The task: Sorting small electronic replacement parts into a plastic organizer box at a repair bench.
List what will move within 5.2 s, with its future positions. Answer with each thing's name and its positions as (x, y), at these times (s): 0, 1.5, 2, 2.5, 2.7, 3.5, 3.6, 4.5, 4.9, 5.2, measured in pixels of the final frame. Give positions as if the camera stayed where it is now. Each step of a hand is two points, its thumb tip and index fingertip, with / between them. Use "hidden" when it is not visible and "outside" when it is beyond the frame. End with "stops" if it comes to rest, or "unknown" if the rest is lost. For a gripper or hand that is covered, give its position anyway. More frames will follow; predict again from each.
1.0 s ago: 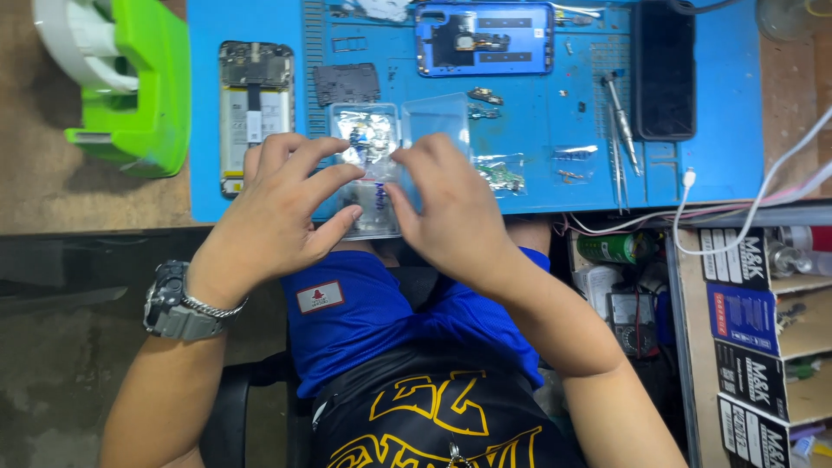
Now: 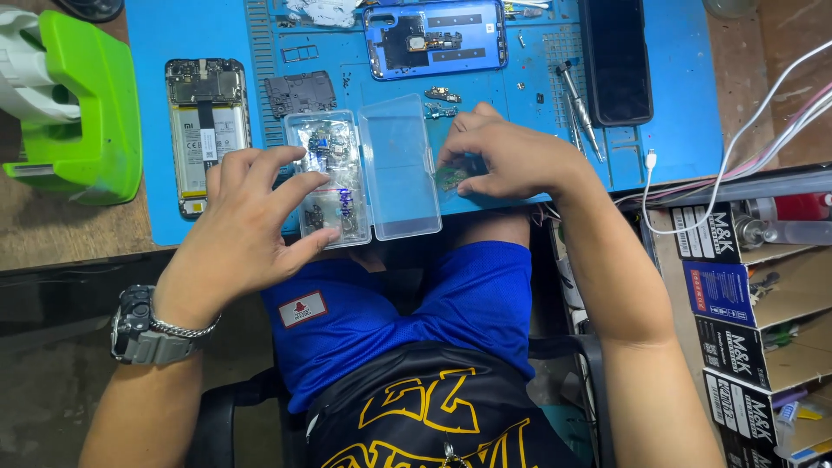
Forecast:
clear plastic hinged organizer box: (354, 175) (354, 175) (354, 175) (354, 175) (354, 175) (354, 175) (354, 175) (330, 174) stops
clear bag of green circuit boards: (458, 174) (317, 174) (332, 170) hidden hidden hidden hidden hidden hidden hidden
left hand: (335, 238)/(325, 184) (321, 198)/(315, 160) (343, 218)/(322, 155) (358, 228)/(344, 155) (358, 226)/(344, 151) (343, 213)/(329, 156) (345, 213)/(331, 156) (278, 194)/(277, 141) (298, 190)/(287, 146) (298, 192)/(287, 152)
right hand: (460, 195)/(443, 172) (335, 170)/(325, 153) (379, 145)/(370, 122) (538, 163)/(540, 145) (544, 147)/(540, 140) (430, 126)/(446, 89) (438, 168)/(450, 127) (307, 258)/(313, 192) (335, 222)/(312, 197) (338, 222)/(305, 199)

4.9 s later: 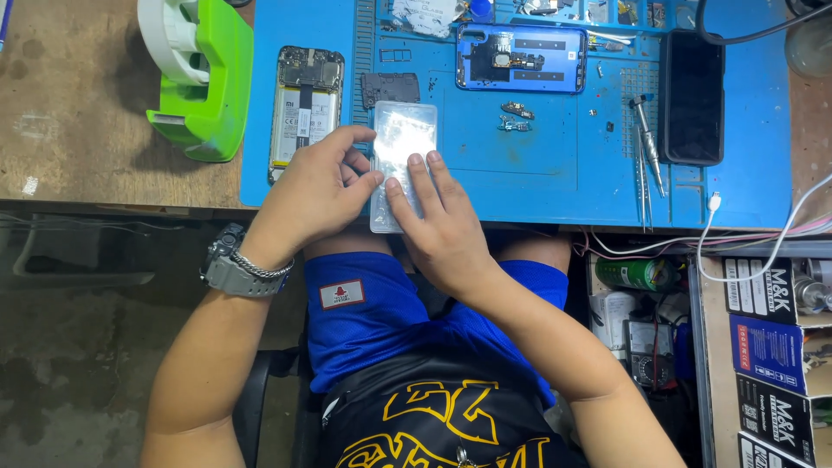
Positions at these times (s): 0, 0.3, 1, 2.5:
clear plastic hinged organizer box: (404, 166) (403, 168) (490, 216) (493, 171)
left hand: (376, 175)/(372, 136) (374, 178)/(369, 141) (449, 234)/(463, 196) (463, 184)/(475, 166)
right hand: (399, 212)/(387, 184) (401, 212)/(381, 184) (503, 259)/(525, 219) (513, 193)/(528, 167)

